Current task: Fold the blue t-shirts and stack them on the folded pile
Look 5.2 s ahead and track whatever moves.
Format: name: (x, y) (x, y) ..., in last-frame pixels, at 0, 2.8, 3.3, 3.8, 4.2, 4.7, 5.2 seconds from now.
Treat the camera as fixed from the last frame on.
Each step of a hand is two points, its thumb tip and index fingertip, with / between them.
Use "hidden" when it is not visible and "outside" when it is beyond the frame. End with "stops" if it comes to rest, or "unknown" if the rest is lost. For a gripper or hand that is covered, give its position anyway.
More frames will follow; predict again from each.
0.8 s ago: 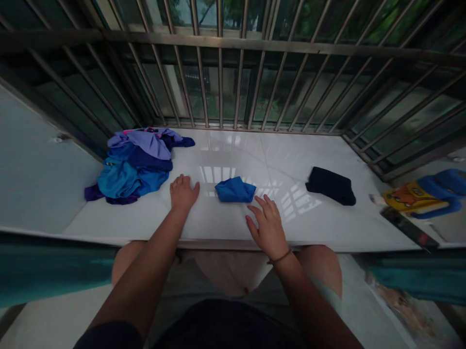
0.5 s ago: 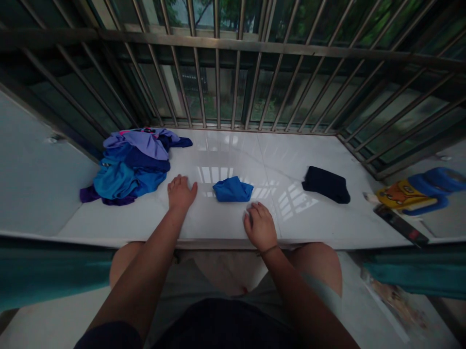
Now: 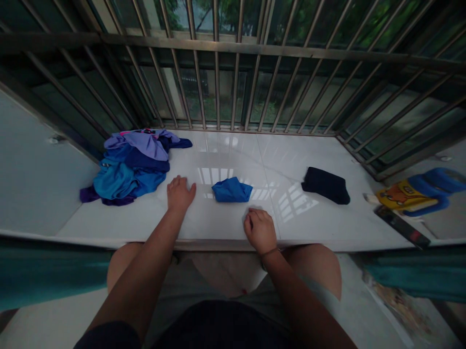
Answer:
blue t-shirt with white logo: (143, 173) hidden hidden hidden (292, 196) stops
left hand: (194, 184)/(187, 179) (216, 238)/(219, 219) (233, 204)/(227, 186) (226, 199)/(228, 190) (224, 200)/(226, 190) stops

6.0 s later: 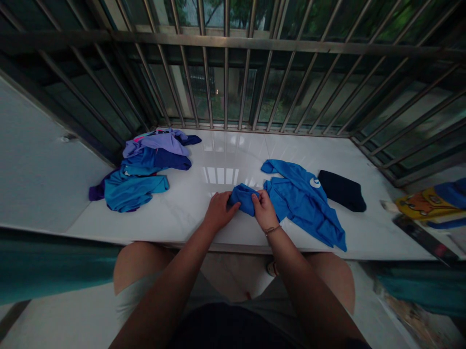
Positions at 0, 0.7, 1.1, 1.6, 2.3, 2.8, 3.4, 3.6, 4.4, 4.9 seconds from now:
right hand: (253, 193)/(255, 199) (251, 196)/(252, 200) (252, 196)/(252, 200) (251, 196)/(252, 201) (252, 197)/(252, 201) (251, 197)/(252, 200) (251, 197)/(252, 201) (252, 197)/(253, 200) (251, 197)/(252, 199) (244, 203)/(249, 197)

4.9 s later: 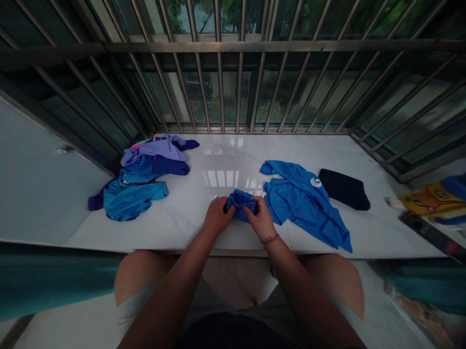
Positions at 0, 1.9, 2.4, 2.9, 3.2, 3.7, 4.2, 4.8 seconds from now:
small folded blue t-shirt: (241, 205) (281, 208) (252, 225) (244, 224) (244, 221) (240, 217) (240, 224) (243, 215)
left hand: (233, 205)/(230, 207) (231, 201)/(230, 208) (233, 203)/(230, 213) (227, 201)/(232, 217) (241, 218)/(237, 210) (233, 217)/(232, 210) (237, 225)/(238, 211) (246, 216)/(246, 207)
right hand: (243, 206)/(248, 200) (293, 206)/(287, 207) (263, 218)/(261, 226) (253, 218)/(255, 229) (253, 219)/(255, 227) (246, 225)/(252, 210) (244, 231)/(242, 222) (248, 224)/(248, 219)

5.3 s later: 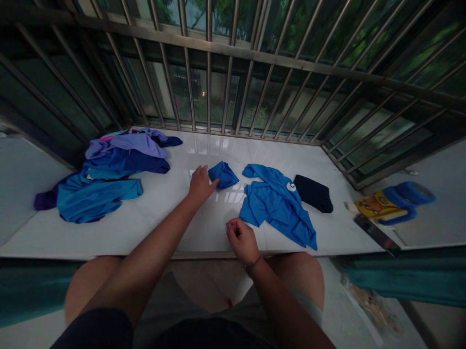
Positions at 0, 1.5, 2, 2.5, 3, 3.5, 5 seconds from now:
small folded blue t-shirt: (223, 175) (264, 162) (314, 182) (318, 186) (321, 190) stops
blue t-shirt with white logo: (279, 204) (279, 204) (279, 204) (279, 204) (274, 201) (247, 218) (235, 223)
left hand: (217, 181)/(207, 168) (200, 211)/(200, 204) stops
right hand: (228, 225)/(228, 229) (265, 163)/(268, 163) (314, 177)/(322, 182) unknown

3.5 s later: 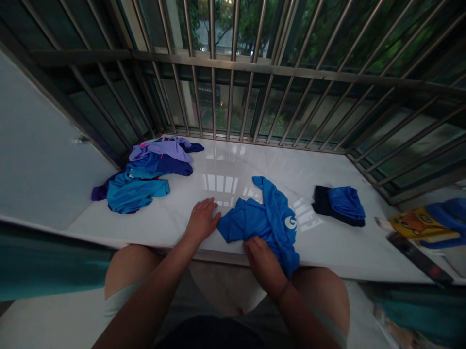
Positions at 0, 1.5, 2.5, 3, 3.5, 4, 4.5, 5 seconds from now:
blue t-shirt with white logo: (265, 222) (251, 228) stops
left hand: (218, 213)/(218, 206) (218, 213)/(218, 206) (219, 213)/(218, 207) (224, 221)/(221, 212) (224, 222)/(218, 222) (221, 222)/(219, 222) stops
right hand: (249, 247)/(244, 250) (266, 222)/(269, 214) stops

